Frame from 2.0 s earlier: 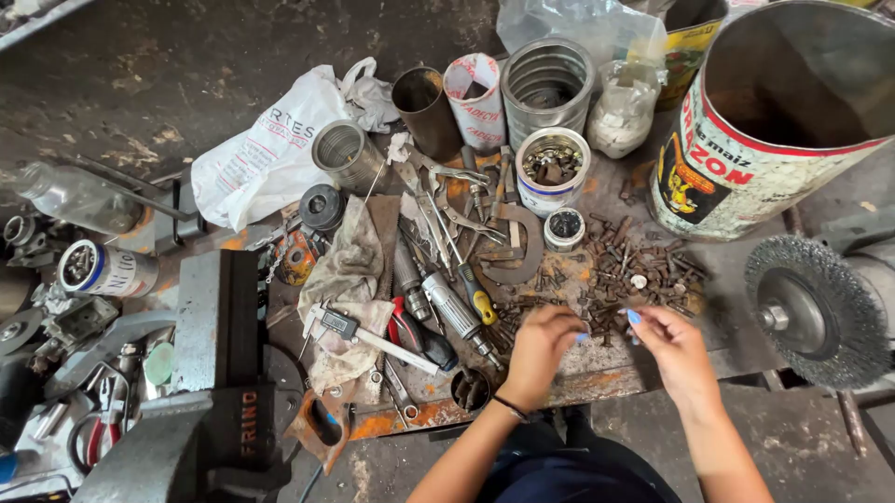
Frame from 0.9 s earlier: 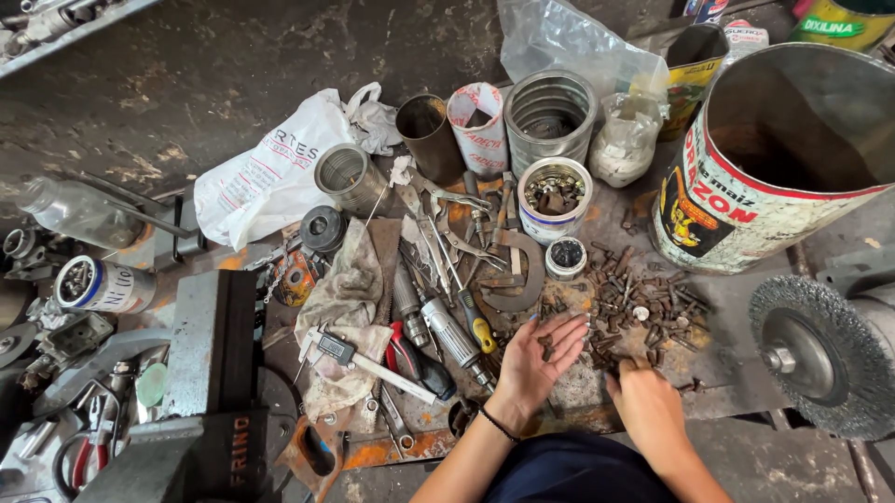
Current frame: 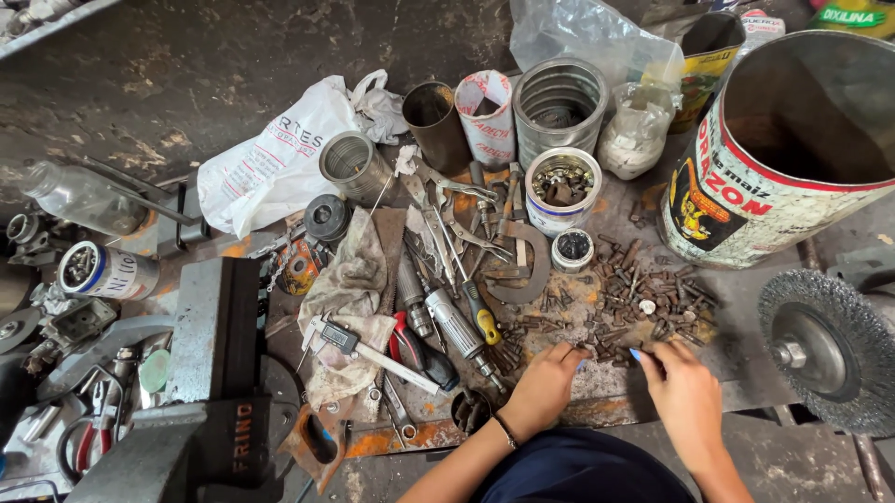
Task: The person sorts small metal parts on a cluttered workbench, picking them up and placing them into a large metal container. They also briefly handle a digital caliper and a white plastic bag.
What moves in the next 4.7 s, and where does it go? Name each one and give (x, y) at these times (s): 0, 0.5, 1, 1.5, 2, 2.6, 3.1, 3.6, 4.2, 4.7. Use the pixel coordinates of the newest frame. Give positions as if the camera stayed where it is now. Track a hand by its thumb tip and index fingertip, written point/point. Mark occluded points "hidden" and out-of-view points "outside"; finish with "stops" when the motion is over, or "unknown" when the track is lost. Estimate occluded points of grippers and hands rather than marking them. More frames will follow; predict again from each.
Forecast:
left hand: (561, 371)/(588, 353) (568, 335)/(596, 331) (559, 339)/(583, 338) (536, 336)/(550, 335) (539, 333)/(568, 329) (536, 334)/(555, 331) (547, 337)/(572, 332) (552, 342)/(570, 339) (541, 335)/(556, 333) (560, 334)/(581, 330)
right hand: (639, 357)/(654, 360) (599, 375)/(605, 355) (623, 367)/(627, 352) (623, 342)/(577, 320) (600, 328)/(589, 309) (596, 340)/(588, 327) (616, 366)/(602, 357) (582, 374)/(578, 355) (575, 348)/(581, 334) (659, 322)/(649, 302)

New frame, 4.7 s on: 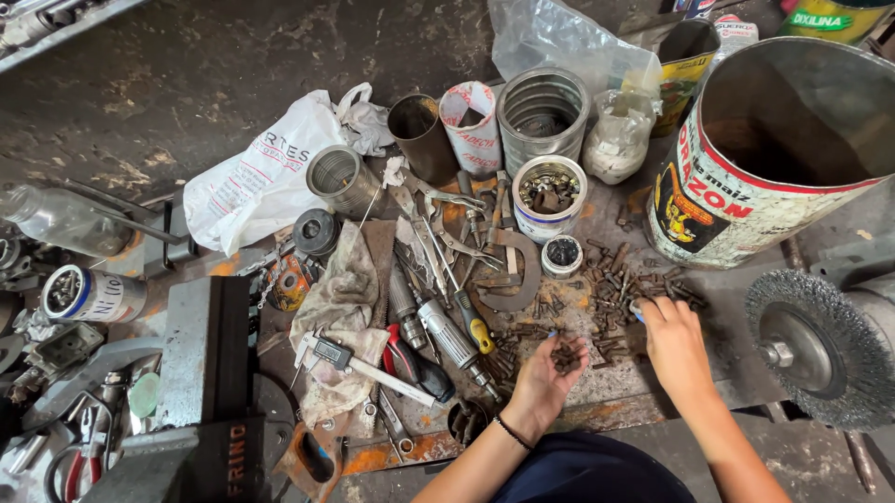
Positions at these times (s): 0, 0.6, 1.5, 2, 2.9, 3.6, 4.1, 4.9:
handful of rusty bolts: (565, 358) (574, 356) (890, 6) hidden hidden hidden hidden hidden
left hand: (553, 340)/(573, 335) (566, 340)/(581, 333) outside (766, 122)/(776, 78) (605, 254)/(612, 253) (612, 263)/(610, 266) (603, 268)/(611, 266) (689, 146)/(732, 106)
right hand: (650, 324)/(639, 304) (615, 311)/(599, 288) (668, 388)/(671, 368) (634, 258)/(620, 245) (810, 211)/(833, 211) (625, 237)/(624, 206) (616, 214)/(628, 203) (776, 196)/(776, 164)

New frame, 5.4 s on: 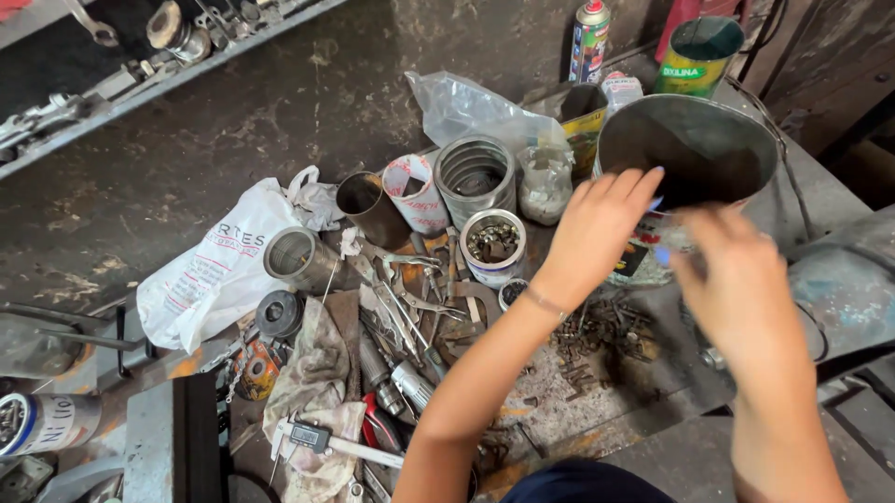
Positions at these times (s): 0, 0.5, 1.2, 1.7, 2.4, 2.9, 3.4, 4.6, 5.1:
small dark threaded bolt: hidden hidden hidden hidden hidden hidden hidden (578, 335) (475, 400)
small bunch of rusty bolts: hidden hidden (667, 305) (698, 188) hidden hidden hidden hidden hidden
left hand: (626, 214)/(656, 170) (549, 353)/(565, 335) (536, 338)/(551, 335) (665, 170)/(677, 132) (564, 319)/(578, 307) (543, 301)/(565, 304) (666, 197)/(672, 189) (534, 369)/(533, 351) (442, 412)/(429, 390)
right hand: (678, 259)/(677, 224) (617, 342)/(604, 326) (633, 283)/(638, 281) (699, 210)/(701, 182) (618, 337)/(603, 319) (699, 190)/(704, 178) (635, 328)/(632, 319) (587, 340)/(584, 326) (488, 404)/(476, 384)

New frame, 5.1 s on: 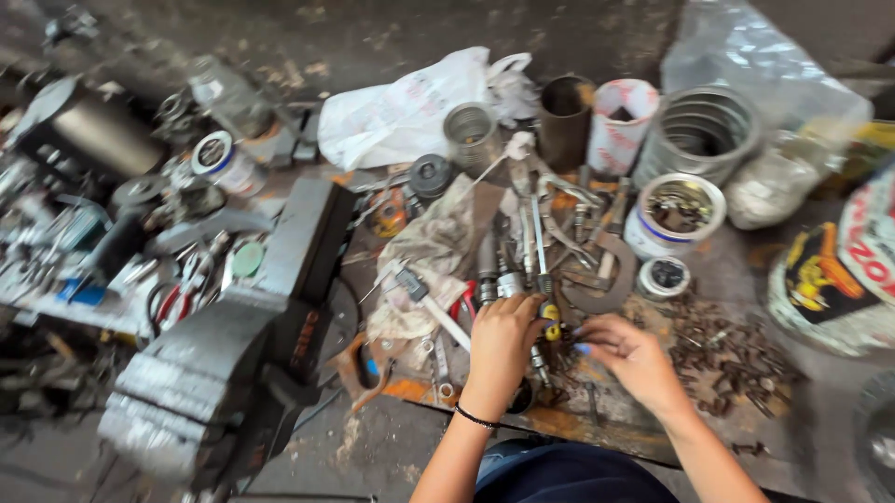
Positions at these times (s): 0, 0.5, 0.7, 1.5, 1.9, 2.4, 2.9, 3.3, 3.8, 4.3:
digital caliper: (429, 303) (429, 303) (429, 303) (434, 301) (422, 282) (438, 308) (444, 307) (447, 301) (445, 301) (448, 292)
small dark threaded bolt: (572, 337) (497, 357) (468, 365) (392, 360) (374, 318) (376, 324) (392, 323) (393, 320) (395, 319) (378, 328)
left hand: (546, 325)/(544, 301) (479, 360)/(482, 348) (474, 376)/(469, 358) (394, 373)/(391, 357) (377, 331)/(370, 321) (377, 336)/(377, 323) (391, 335)/(388, 321) (397, 336)/(388, 320) (396, 332)/(391, 318) (379, 339)/(372, 325)
right hand: (583, 346)/(581, 324) (516, 361)/(512, 349) (479, 361)/(474, 351) (435, 305)/(442, 298) (412, 298)/(432, 282) (441, 328)/(441, 306) (443, 325)/(454, 304) (449, 318)/(462, 301) (446, 318)/(460, 302) (452, 308)/(458, 290)

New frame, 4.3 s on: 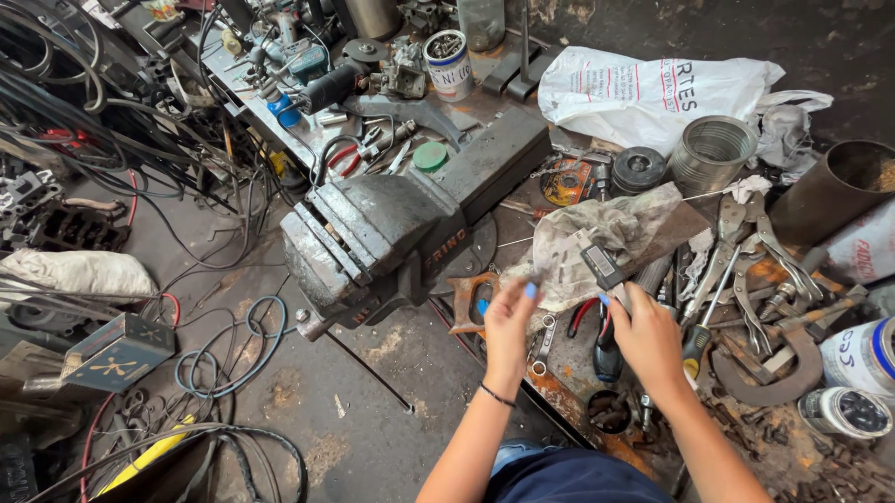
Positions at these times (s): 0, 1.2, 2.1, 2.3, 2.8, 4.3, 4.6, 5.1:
digital caliper: (614, 286) (570, 255) stops
left hand: (534, 289)/(530, 274) (556, 373)/(586, 353) (745, 436)/(758, 430) (740, 427)/(775, 434) (691, 465)/(703, 463) (701, 409)/(713, 413) (738, 416)/(749, 415) (720, 448)/(730, 437)
right hand: (609, 303)/(621, 291) (566, 268)/(578, 249) (802, 499)/(807, 492) (730, 481)/(748, 478) (734, 489)/(748, 496) (720, 459)/(721, 438) (702, 461)/(711, 446) (717, 472)/(733, 453)

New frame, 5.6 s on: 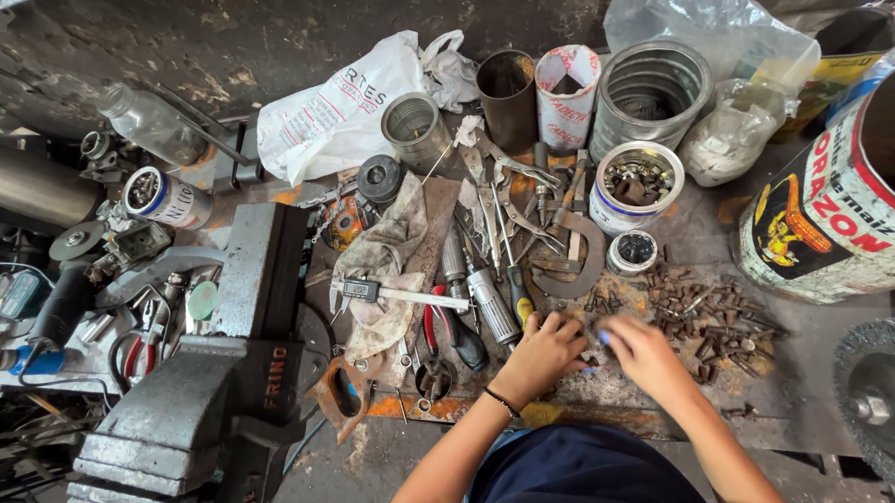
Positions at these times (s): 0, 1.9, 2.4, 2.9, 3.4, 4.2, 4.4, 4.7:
left hand: (582, 370)/(577, 347) (585, 302)/(608, 288) (603, 312)/(611, 301) (601, 311)/(609, 305) (611, 300)/(616, 294) outside (823, 259)/(838, 221) (679, 334)/(681, 325)
right hand: (611, 343)/(597, 329) (881, 224)/outside (631, 309)/(617, 289) (660, 311)/(656, 299) outside (759, 429)/(740, 408) stops

